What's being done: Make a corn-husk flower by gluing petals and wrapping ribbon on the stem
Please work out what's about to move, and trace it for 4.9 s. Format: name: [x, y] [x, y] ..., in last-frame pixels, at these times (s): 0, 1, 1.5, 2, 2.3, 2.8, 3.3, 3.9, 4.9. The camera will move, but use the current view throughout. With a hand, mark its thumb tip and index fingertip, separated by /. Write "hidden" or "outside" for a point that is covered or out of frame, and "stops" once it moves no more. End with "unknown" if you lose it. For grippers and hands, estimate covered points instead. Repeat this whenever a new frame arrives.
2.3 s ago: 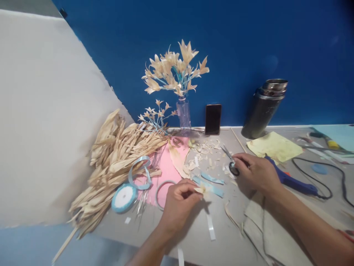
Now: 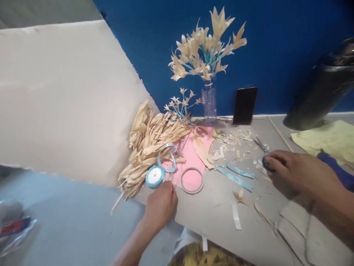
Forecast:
thin metal stem wire: [172, 180] [168, 202] [201, 166] [245, 118] [266, 165] [299, 145] [299, 129] [302, 135] [257, 105]
left hand: [169, 191]/[171, 196] [161, 215]/[167, 217] unknown
right hand: [268, 158]/[267, 163] [266, 163]/[266, 167] [262, 164]/[262, 168] [249, 179]/[243, 179] [281, 149]/[268, 156] [280, 147]/[269, 158] [269, 150]/[264, 162] [272, 145]/[263, 157] outside

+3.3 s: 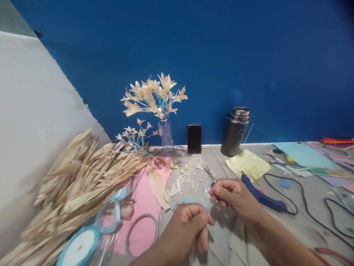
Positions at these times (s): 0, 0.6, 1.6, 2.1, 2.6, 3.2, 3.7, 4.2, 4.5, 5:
thin metal stem wire: [227, 165] [230, 169] [200, 144] hidden hidden [226, 169] [223, 187] [221, 193] [220, 197] hidden
large red-handled scissors: [326, 256] [326, 256] [326, 256] [306, 252] [281, 233] [242, 203] [259, 209] [297, 255] [311, 256] [311, 256]
left hand: [212, 212]/[212, 226] [206, 205]/[205, 224] [190, 190]/[194, 194] [198, 199]/[202, 205] [197, 198]/[200, 205] [197, 203]/[201, 212] [193, 195]/[198, 199] [201, 207]/[207, 204] [213, 221]/[218, 225] [182, 192]/[184, 201]
right hand: [211, 186]/[211, 197] [213, 180]/[210, 191] [275, 175]/[270, 180] outside/[320, 262] unknown

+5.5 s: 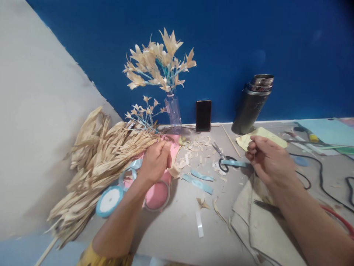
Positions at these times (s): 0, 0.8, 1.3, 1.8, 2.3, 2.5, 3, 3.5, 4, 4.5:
small corn-husk flower: [202, 203] [202, 203] [202, 203] [202, 189] [208, 167] [213, 167] [219, 170] [209, 167] [201, 164] [200, 162]
left hand: [170, 143]/[169, 160] [167, 161]/[170, 163] [192, 192]/[191, 201] [202, 190]/[198, 191] [208, 168]/[209, 180] [211, 171]/[212, 174] [211, 178]/[208, 183] [208, 170]/[208, 174] [204, 165]/[206, 166] [205, 166]/[209, 167]
right hand: [253, 136]/[253, 138] [246, 140]/[246, 142] [240, 144]/[241, 146] [234, 147]/[233, 152] [213, 170]/[217, 177] [215, 171]/[218, 175] [218, 167]/[224, 174] [219, 159]/[216, 172] [208, 175]/[217, 191] [209, 174]/[219, 192]

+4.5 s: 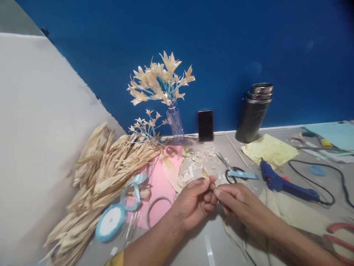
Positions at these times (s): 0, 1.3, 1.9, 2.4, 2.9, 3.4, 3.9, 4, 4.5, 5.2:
left hand: [211, 181]/[215, 181] [214, 184]/[214, 185] [212, 185]/[209, 185] [213, 185]/[213, 183] [209, 180]/[212, 174] [206, 178]/[211, 182] [212, 183]/[216, 191] [212, 183]/[215, 196] [213, 184]/[215, 201] [215, 186]/[217, 189]
right hand: [216, 190]/[228, 211] [212, 188]/[222, 214] [213, 191]/[215, 200] [212, 192]/[214, 201] [213, 186]/[215, 195] [210, 189]/[211, 194] [212, 190]/[217, 200] [212, 190]/[217, 202] [213, 189]/[218, 203] [213, 187]/[217, 195]

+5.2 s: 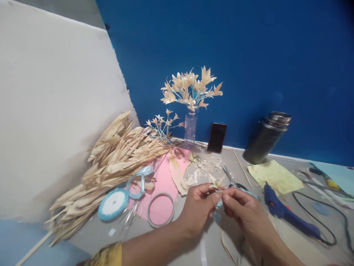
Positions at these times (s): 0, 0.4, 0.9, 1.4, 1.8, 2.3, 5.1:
small corn-husk flower: [217, 183] [212, 184] [220, 197] [229, 198] [228, 199] [228, 191] hidden
left hand: [225, 194]/[224, 197] [213, 189]/[208, 196] [217, 198]/[226, 205] [231, 197]/[238, 204] [231, 197]/[237, 204] [230, 192]/[233, 197] [194, 149]/[194, 151]
right hand: [222, 194]/[222, 203] [216, 202]/[218, 204] [226, 199]/[222, 203] [234, 196]/[229, 201] [234, 195]/[228, 200] [238, 192]/[231, 198] unknown

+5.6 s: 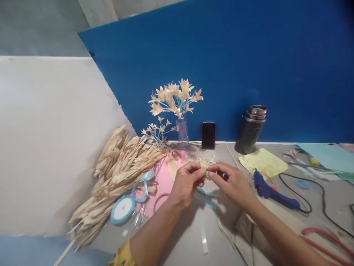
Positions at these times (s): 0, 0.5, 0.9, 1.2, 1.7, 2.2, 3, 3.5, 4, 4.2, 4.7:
small yellow-green husk piece: [204, 167] [208, 175] [208, 176] [209, 179] [175, 149] hidden hidden hidden hidden hidden hidden
thin corn-husk strip: hidden hidden hidden hidden [221, 166] [230, 168] [225, 169] [214, 180] [211, 183] [213, 185] [214, 182]
left hand: [208, 170]/[201, 170] [210, 180]/[206, 180] [210, 182]/[207, 183] [211, 182]/[205, 184] [174, 149]/[174, 147] [176, 157]/[176, 150] [180, 159]/[184, 152] [207, 172]/[207, 173] [213, 182]/[209, 186] [211, 179]/[205, 182] [217, 183]/[214, 186]
right hand: [211, 172]/[207, 172] [213, 180]/[210, 185] [214, 182]/[213, 188] [216, 177]/[218, 184] [221, 168]/[219, 171] [226, 166]/[225, 169] [222, 167]/[224, 173] [214, 176]/[216, 182] [214, 182]/[216, 187] [214, 183]/[217, 187] [214, 176]/[216, 181]

